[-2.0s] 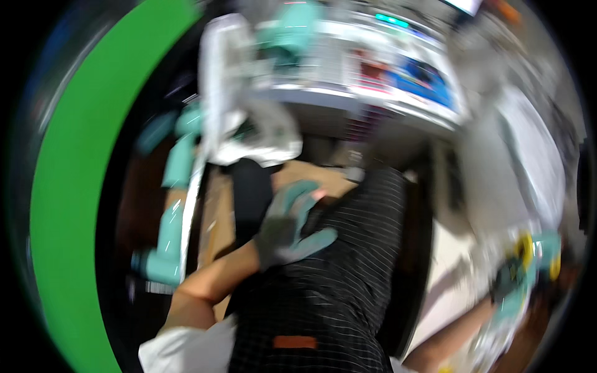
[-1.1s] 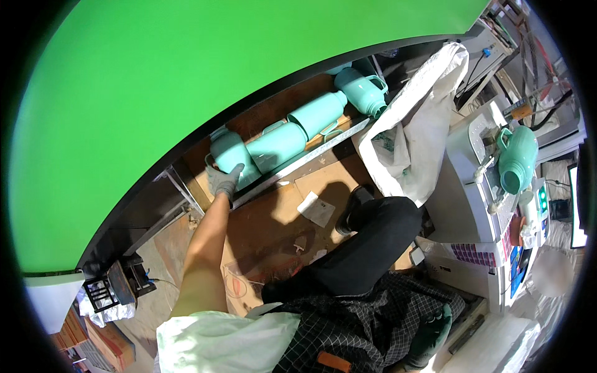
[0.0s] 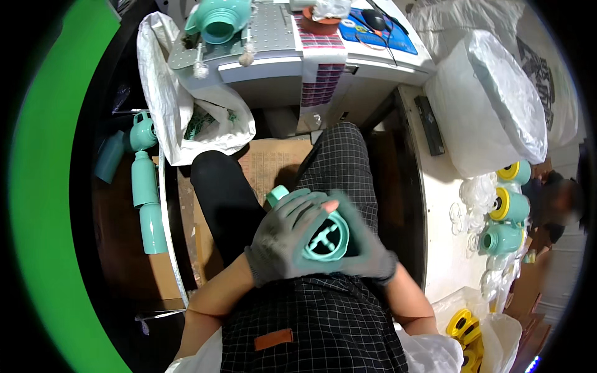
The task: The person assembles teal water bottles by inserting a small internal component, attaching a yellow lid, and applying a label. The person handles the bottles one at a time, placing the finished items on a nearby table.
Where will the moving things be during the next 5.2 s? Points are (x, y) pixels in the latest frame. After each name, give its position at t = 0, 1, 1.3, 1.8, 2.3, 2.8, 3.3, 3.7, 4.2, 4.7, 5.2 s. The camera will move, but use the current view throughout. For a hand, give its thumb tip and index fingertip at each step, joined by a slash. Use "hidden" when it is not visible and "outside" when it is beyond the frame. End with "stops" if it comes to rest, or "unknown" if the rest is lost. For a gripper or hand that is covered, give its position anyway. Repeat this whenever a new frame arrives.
teal bottle with handle: (317, 231) (292, 231) (302, 214) (346, 210) (334, 203) (317, 206) (318, 203) (315, 205) (311, 210) (348, 216) (400, 160)
white sealing ring: hidden hidden hidden (454, 201) (338, 181) (325, 189) (309, 195) hidden hidden hidden hidden
left hand: (334, 261)/(326, 202) (330, 262)/(333, 218) (302, 238)/(308, 190) (327, 227)/(343, 185) (323, 226)/(331, 196) (318, 237)/(321, 212) (308, 229)/(305, 206) (287, 196)/(291, 185) (294, 195)/(297, 185) (341, 241)/(336, 187) (298, 95)/(286, 88)
right hand: (330, 265)/(338, 200) (260, 139)/(283, 93) (374, 188)/(373, 186) (447, 206)/(451, 201) (331, 212)/(342, 204) (318, 228)/(331, 213) (302, 249)/(309, 225) (288, 233)/(300, 219) (289, 244)/(302, 228) (362, 251)/(386, 218) (405, 227)/(433, 201)

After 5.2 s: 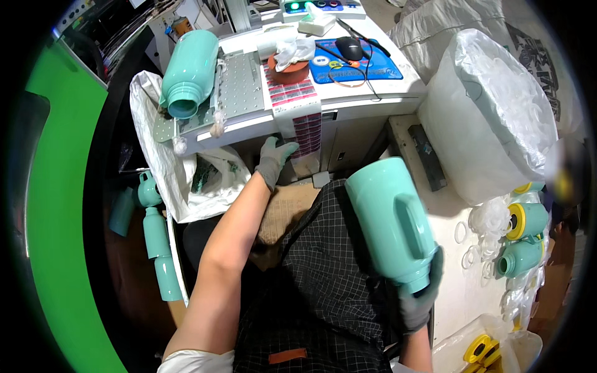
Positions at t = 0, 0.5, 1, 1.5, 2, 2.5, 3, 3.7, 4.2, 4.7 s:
teal bottle with handle: (392, 224) (379, 235) (371, 241) (384, 234) (335, 129) (174, 74) (190, 62) (186, 75) stops
teal bottle with handle: (189, 72) (189, 72) (189, 72) (189, 72) (163, 189) (221, 294) (217, 293) (275, 287) (272, 280) (281, 247)
yellow round lid: hidden hidden hidden hidden hidden hidden hidden hidden (491, 305) (376, 280)
left hand: (293, 145)/(282, 137) (294, 159)/(288, 151) (329, 217)/(332, 214) (254, 169)/(228, 144) (211, 231)/(169, 211) (263, 293)/(245, 248) (263, 293)/(248, 249) (241, 262)/(246, 226) (228, 249)/(221, 228) (215, 245)/(225, 238)
right hand: (404, 285)/(438, 250) (371, 299)/(421, 266) (357, 302)/(398, 282) (380, 296)/(428, 260) (355, 202)/(399, 154) (197, 112)/(170, 92) (195, 101)/(180, 82) (466, 286)/(484, 284) (476, 304)/(484, 306) (366, 256)/(381, 237)

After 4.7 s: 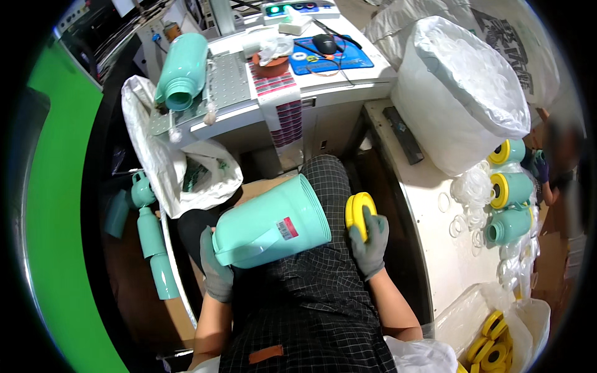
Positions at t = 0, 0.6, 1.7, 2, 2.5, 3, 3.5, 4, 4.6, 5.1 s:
teal bottle with handle: (272, 225) (280, 237) hidden hidden hidden hidden (526, 291) stops
teal bottle with handle: (150, 233) (150, 233) (150, 233) (150, 233) (142, 254) (257, 262) (274, 281) (262, 297) (267, 281) (299, 267)
yellow round lid: (360, 215) (334, 220) hidden hidden hidden hidden (515, 290) stops
left hand: (209, 234)/(218, 227) (225, 237)/(237, 236) (273, 257)/(244, 226) (162, 251)/(167, 255) (146, 268)/(151, 264) (212, 297)/(201, 285) (342, 306)/(352, 257) (305, 323)/(305, 276) (288, 300)/(287, 259) (313, 285)/(325, 243)
right hand: (354, 227)/(366, 208) (337, 248)/(342, 211) (513, 255)/(513, 245) (414, 201)/(397, 192) (322, 201)/(309, 192) (310, 248)/(311, 228) (344, 301)/(341, 292) (355, 236)/(354, 220) (366, 233)/(366, 234) (447, 206)/(451, 206)

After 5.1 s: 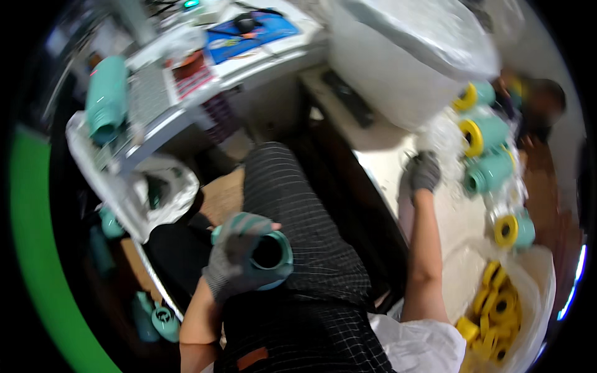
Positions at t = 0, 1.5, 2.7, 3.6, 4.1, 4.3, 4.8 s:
teal bottle with handle: (107, 98) (107, 98) (107, 98) (107, 98) (107, 98) (107, 98) (97, 133)
teal bottle with handle: (261, 254) (238, 276) (320, 182) (314, 190) (314, 191) (323, 182) (263, 79)
white sealing ring: (416, 157) (246, 269) hidden hidden hidden hidden hidden
left hand: (283, 267)/(278, 225) (234, 249)/(234, 238) (218, 156)/(205, 142) (252, 178)/(253, 173) (266, 180)/(261, 182) (221, 181)/(201, 178) (125, 163)/(104, 144)
right hand: (412, 157)/(416, 156) (251, 283)/(254, 268) (345, 246)/(381, 198) (332, 252)/(371, 203) (332, 254)/(371, 206) (348, 242)/(381, 196) (292, 151)/(336, 91)

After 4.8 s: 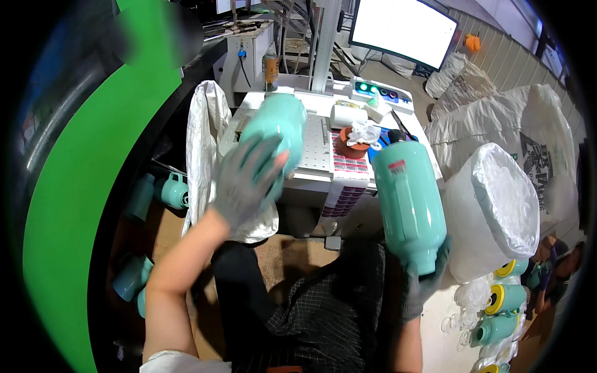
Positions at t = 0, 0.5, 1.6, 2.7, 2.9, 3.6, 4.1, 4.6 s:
teal bottle with handle: (273, 138) (269, 309) (299, 307) (299, 295) (308, 296) (341, 309) (461, 326) (511, 341)
teal bottle with handle: (409, 205) (266, 108) stops
yellow round lid: hidden hidden outside (386, 321) (408, 305) (416, 313) (482, 343) (503, 350)
left hand: (274, 181)/(283, 156) (283, 307)/(270, 274) (287, 265)/(291, 245) (234, 272)/(245, 270) (243, 280)/(253, 274) (253, 287)/(258, 278) (338, 322)/(349, 291) (281, 278)/(268, 255)
right hand: (404, 262)/(441, 237) (252, 147)/(258, 113) outside (351, 329)/(368, 315) (391, 309)/(398, 296) (374, 333)/(388, 307) (430, 332)/(434, 322) (464, 318)/(461, 309)

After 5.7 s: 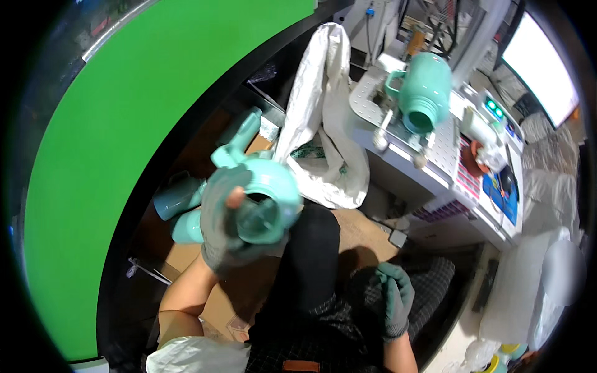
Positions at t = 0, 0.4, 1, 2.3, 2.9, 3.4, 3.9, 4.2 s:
teal bottle with handle: (258, 196) (369, 336) (354, 322) (381, 325) (402, 332) (391, 326) (385, 329) (372, 331)
white sealing ring: hidden hidden hidden (473, 347) (426, 320) (402, 309) hidden hidden
left hand: (280, 229)/(244, 180) (385, 353)/(434, 310) (376, 359)/(411, 323) (370, 333)/(403, 306) (382, 343)/(422, 315) (375, 340)/(384, 324) (386, 319)/(395, 306) (386, 310)/(385, 305)
right hand: (388, 282)/(381, 272) (394, 353)/(401, 339) (385, 353)/(389, 346) (473, 340)/(475, 345) (440, 327)/(439, 317) (375, 347)/(394, 330) (361, 339)/(379, 331) (361, 339)/(376, 334)

